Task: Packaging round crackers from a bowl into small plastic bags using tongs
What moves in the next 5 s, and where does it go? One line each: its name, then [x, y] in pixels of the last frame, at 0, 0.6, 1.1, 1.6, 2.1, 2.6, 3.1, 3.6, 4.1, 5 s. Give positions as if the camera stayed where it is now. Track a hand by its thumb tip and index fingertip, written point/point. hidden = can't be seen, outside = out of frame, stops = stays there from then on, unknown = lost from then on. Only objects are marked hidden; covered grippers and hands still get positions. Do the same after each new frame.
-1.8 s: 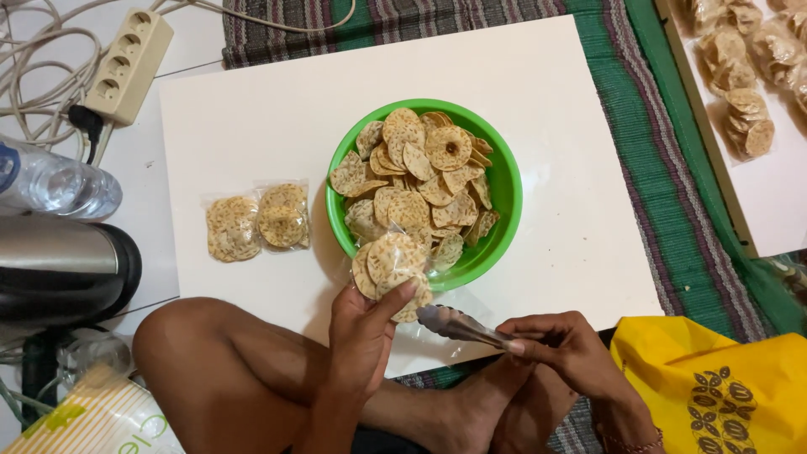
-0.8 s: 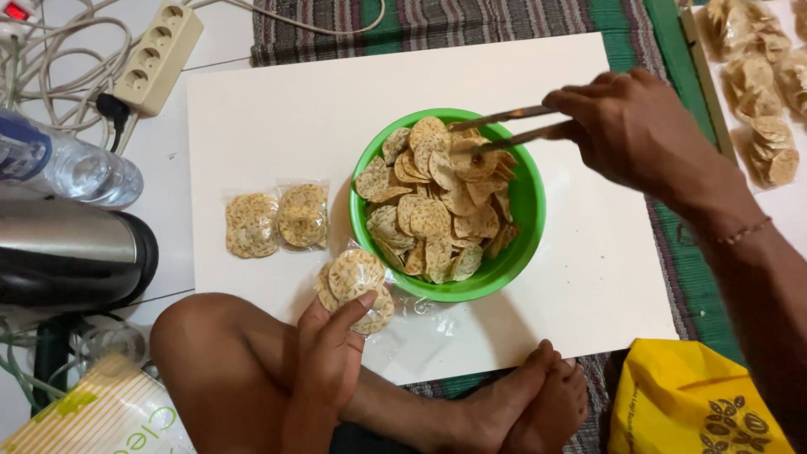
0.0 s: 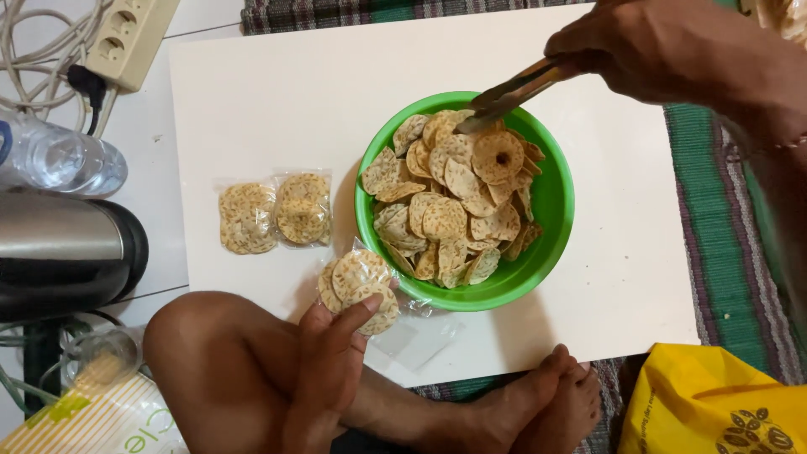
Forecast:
metal tongs: [520, 91] [586, 112] [562, 99] [578, 121] [595, 140] [581, 337] [563, 332] [566, 326] [564, 325] [534, 330]
clear plastic bag of crackers: [362, 293] [376, 288] [379, 288] [377, 285] [380, 273] [415, 260] [399, 260] [389, 259] [390, 263] [443, 280]
round cracker: hidden [479, 127] [479, 127] [485, 130] [515, 116] [516, 308] [499, 298] [502, 289] [499, 289] [471, 296]
left hand: [372, 304]/[371, 270] [383, 302]/[387, 270] [389, 301]/[388, 266] [386, 300]/[385, 269] [386, 286]/[384, 257] [416, 271]/[410, 241] [400, 268]/[395, 239] [392, 267]/[387, 242] [393, 272]/[394, 249] [456, 297]/[449, 259]
right hand: [571, 61]/[557, 65] [642, 113]/[636, 94] [624, 92]/[609, 88] [630, 113]/[614, 105] [654, 168]/[646, 155] [634, 375]/[618, 362] [609, 369]/[597, 353] [607, 365]/[596, 348] [607, 365]/[597, 348] [572, 371]/[561, 352]

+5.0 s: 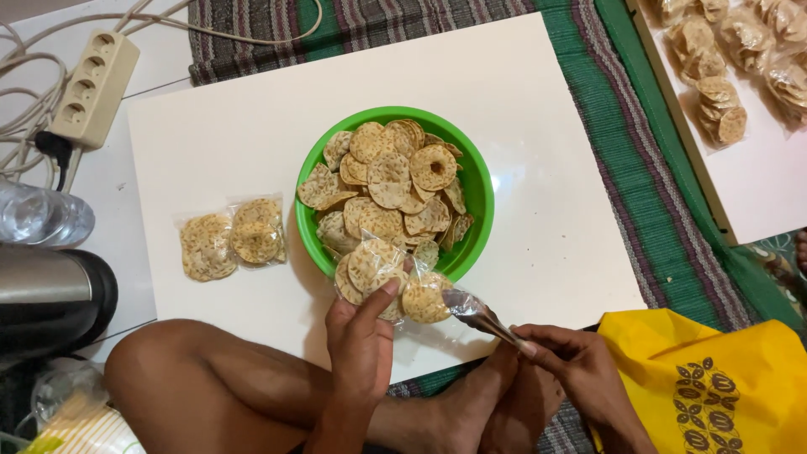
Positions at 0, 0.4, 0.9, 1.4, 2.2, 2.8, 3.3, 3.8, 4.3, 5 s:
metal tongs: [485, 320] [481, 314] [469, 329] [463, 331] [475, 325] [465, 338] [480, 346] [451, 218] stops
clear plastic bag of crackers: [380, 279] [392, 279] [387, 281] [393, 291] [391, 288] [397, 285] [360, 277] [347, 279] [385, 286] [424, 310]
round cracker: [426, 298] [427, 287] [423, 293] [418, 296] [407, 288] [417, 290] [376, 278] [366, 278] [406, 289] [441, 318]
left hand: [392, 292]/[386, 259] [409, 299]/[396, 265] [390, 298]/[387, 272] [398, 305]/[395, 270] [402, 300]/[387, 264] [412, 303]/[406, 279] [375, 291]/[361, 261] [362, 292]/[346, 261] [401, 303]/[383, 264] [437, 332]/[436, 296]
right hand: [524, 353]/[514, 338] [514, 350]/[504, 336] [508, 360]/[498, 343] [503, 361]/[492, 349] [516, 358]/[506, 339] [507, 363]/[499, 348] [523, 376]/[509, 342] [471, 257]/[483, 215] [442, 339]/[430, 247] [460, 326]/[448, 287]

